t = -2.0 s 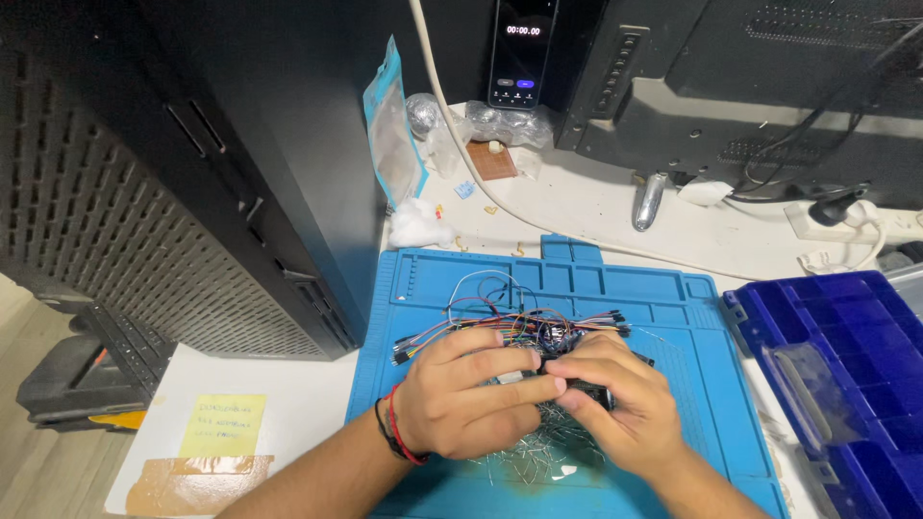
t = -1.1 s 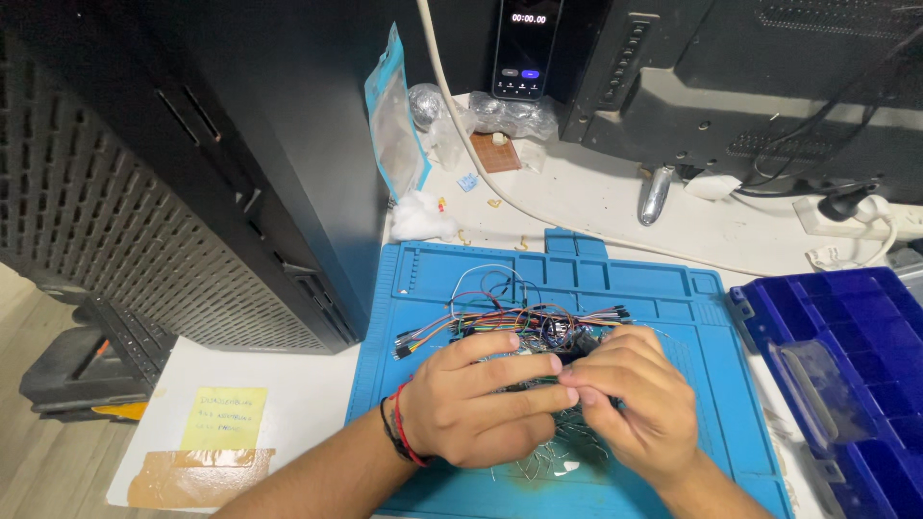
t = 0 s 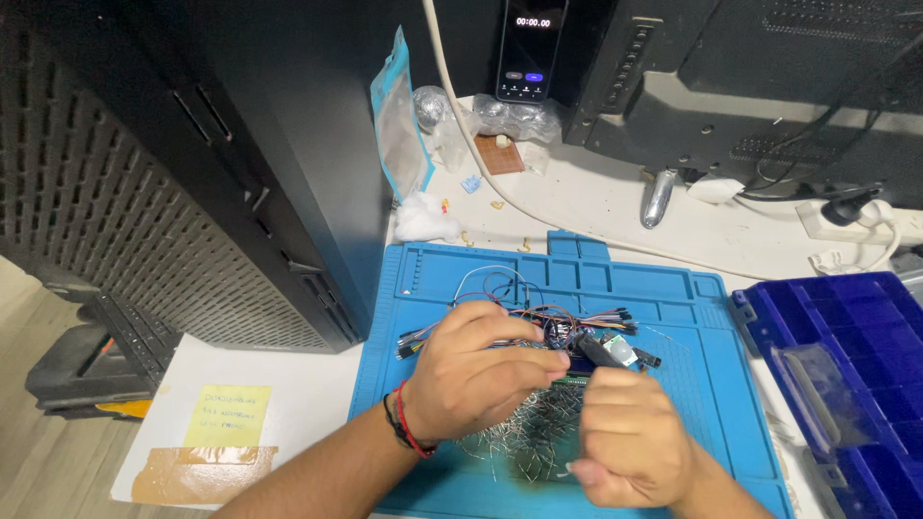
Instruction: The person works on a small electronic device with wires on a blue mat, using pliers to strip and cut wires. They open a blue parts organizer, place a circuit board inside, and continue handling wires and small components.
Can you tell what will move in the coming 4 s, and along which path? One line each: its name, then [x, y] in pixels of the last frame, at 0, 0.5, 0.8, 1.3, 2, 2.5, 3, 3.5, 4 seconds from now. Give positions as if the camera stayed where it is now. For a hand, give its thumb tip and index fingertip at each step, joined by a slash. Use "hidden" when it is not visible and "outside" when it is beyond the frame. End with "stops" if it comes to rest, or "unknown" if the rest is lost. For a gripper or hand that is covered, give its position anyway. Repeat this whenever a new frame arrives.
left hand: [545, 376]/[548, 381] [561, 402]/[554, 407] [556, 405]/[569, 392] [557, 404]/[549, 416] [556, 408]/[535, 423] [557, 411]/[540, 422] [556, 406]/[545, 418] [558, 404]/[571, 394] [555, 404]/[554, 409]
right hand: [574, 466]/[606, 465] [587, 380]/[568, 367] [585, 385]/[569, 371] stops

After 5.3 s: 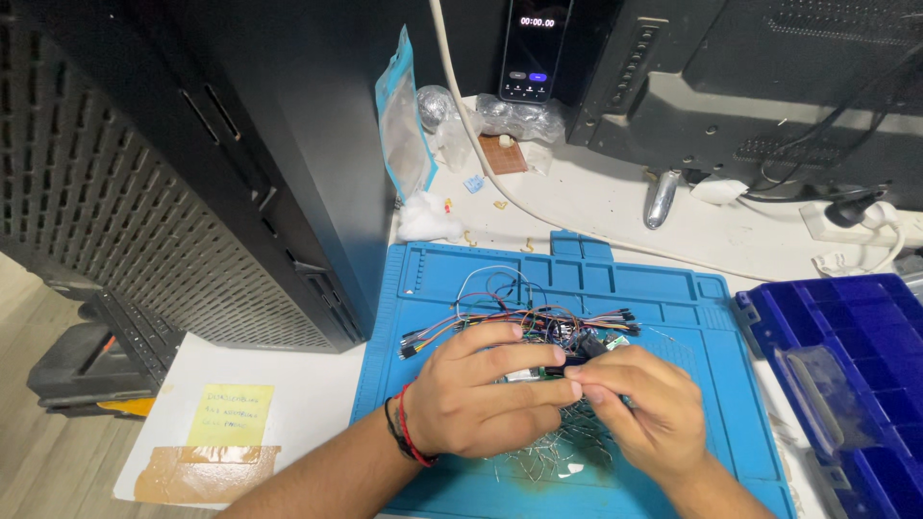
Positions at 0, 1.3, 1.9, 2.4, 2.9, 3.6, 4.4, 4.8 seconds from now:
left hand: [561, 404]/[556, 413] [566, 408]/[567, 411] [568, 421]/[578, 410] [569, 420]/[581, 402] [578, 414]/[572, 419] [541, 396]/[554, 412] [555, 380]/[540, 397] [546, 378]/[542, 402]
right hand: [590, 384]/[575, 376] [595, 379]/[583, 361] [597, 379]/[580, 366] [594, 381]/[581, 367] [587, 377]/[572, 363] [574, 377]/[563, 364] [564, 368]/[567, 363] [589, 377]/[588, 380]

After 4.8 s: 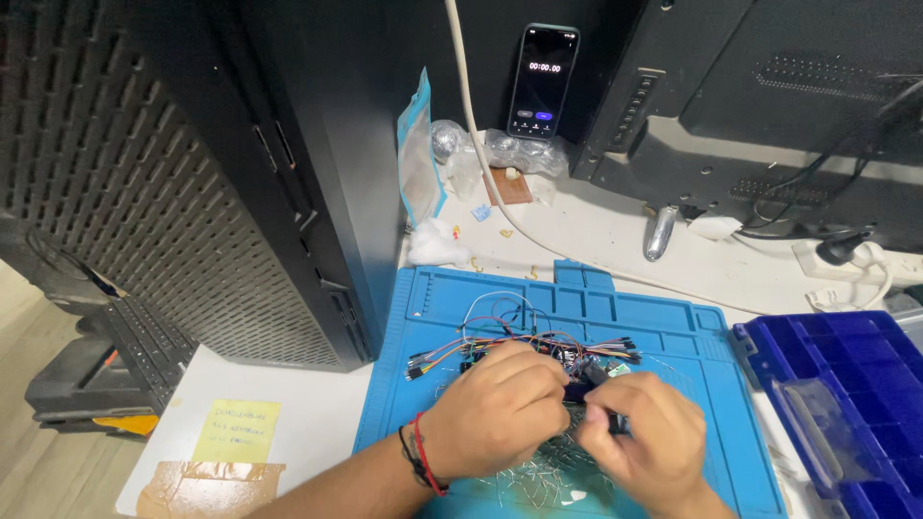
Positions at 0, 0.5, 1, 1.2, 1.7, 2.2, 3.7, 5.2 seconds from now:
left hand: [554, 398]/[549, 421] [571, 482]/[531, 477] [568, 485]/[543, 469] [568, 491]/[536, 474] [569, 482]/[541, 466] [565, 483]/[547, 462] [581, 443]/[537, 441] [486, 418]/[498, 331]
right hand: [594, 399]/[592, 403] [609, 409]/[595, 395] [601, 413]/[589, 394] [602, 411]/[588, 395] [606, 406]/[589, 394] [604, 405]/[587, 394] [558, 396]/[563, 398] [627, 427]/[659, 353]

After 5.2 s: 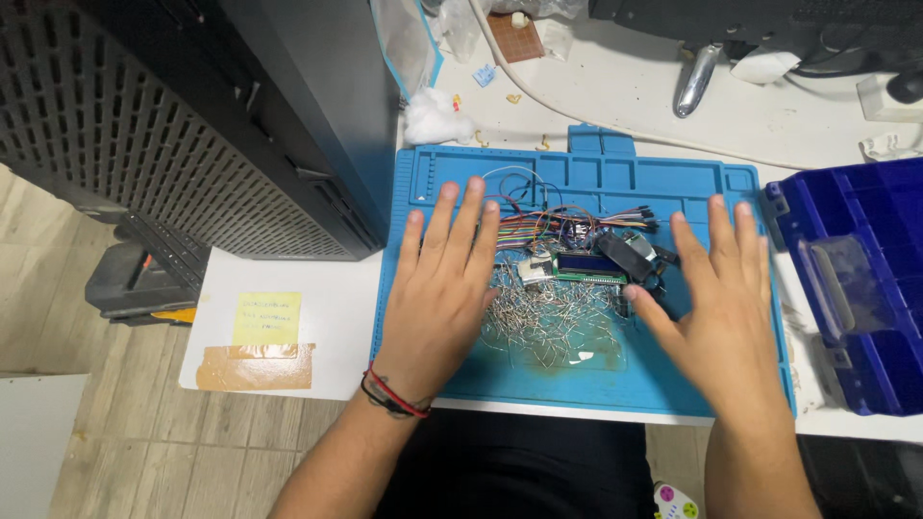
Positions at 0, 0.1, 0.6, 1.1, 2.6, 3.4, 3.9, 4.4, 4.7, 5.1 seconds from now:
left hand: [492, 294]/[497, 208] [537, 322]/[475, 200] [363, 356]/[400, 218] [548, 392]/[537, 280] [493, 146]/[499, 188] [582, 231]/[587, 221] [585, 240]/[588, 234] [581, 231]/[583, 222] [583, 231]/[586, 223] [587, 236]/[590, 228]
right hand: [634, 294]/[675, 219] [675, 318]/[729, 214] [855, 393]/[818, 241] [618, 378]/[632, 271] [530, 299]/[527, 294] [577, 252]/[602, 227] [592, 242]/[603, 240] [605, 237]/[615, 240] [603, 244]/[623, 225] [602, 240]/[604, 233]

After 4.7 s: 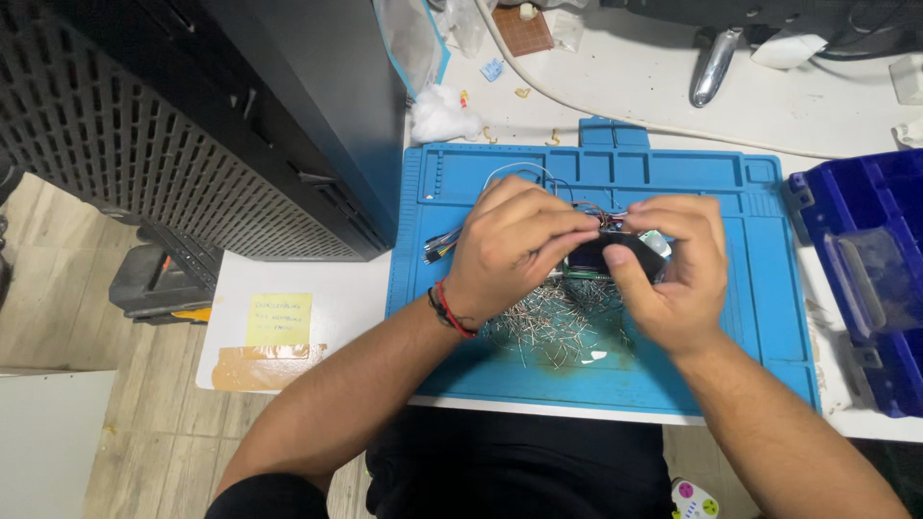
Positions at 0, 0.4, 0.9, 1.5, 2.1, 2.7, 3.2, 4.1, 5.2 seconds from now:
left hand: [591, 231]/[594, 223] [595, 237]/[598, 229] [596, 237]/[598, 232] [595, 240]/[592, 235] [596, 242]/[596, 233] [598, 246]/[601, 240] [599, 245]/[592, 239] [598, 247]/[606, 238] [598, 247]/[609, 239]
right hand: [613, 244]/[634, 223] [612, 239]/[614, 233] stops

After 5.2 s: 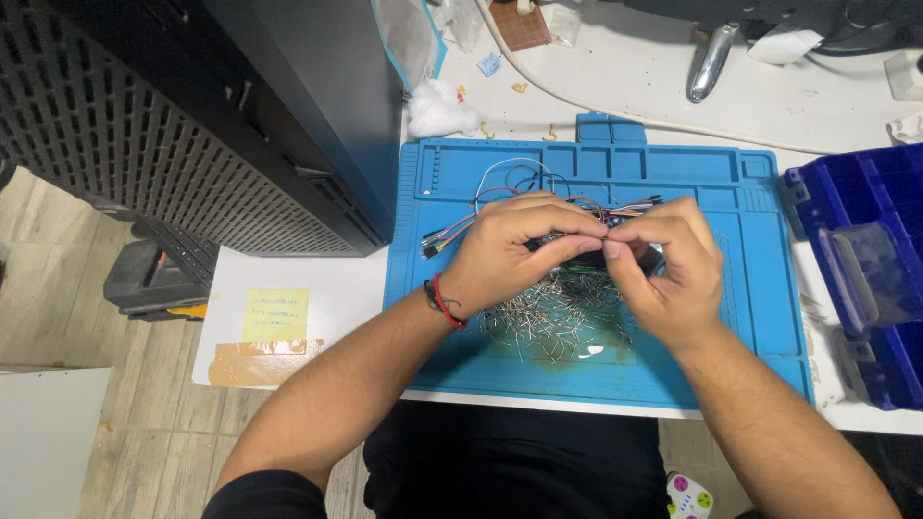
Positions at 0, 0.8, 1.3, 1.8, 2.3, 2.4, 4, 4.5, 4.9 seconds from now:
blue parts organizer with clear lid: [873, 275] [873, 275] [873, 275] [873, 275] [873, 275] [873, 275] [873, 275] outside outside
left hand: [596, 242]/[607, 234] [547, 188]/[558, 166] [530, 45]/[537, 17] [569, 10]/outside [528, 20]/[522, 8] [514, 68]/[512, 39] [592, 277]/[586, 246] [873, 243]/[884, 231] [861, 242]/[829, 247]
right hand: [610, 236]/[615, 231] [601, 232]/[605, 231] [602, 243]/[608, 244] [617, 229]/[626, 233] [630, 214]/[635, 214] [633, 207]/[636, 204] unknown

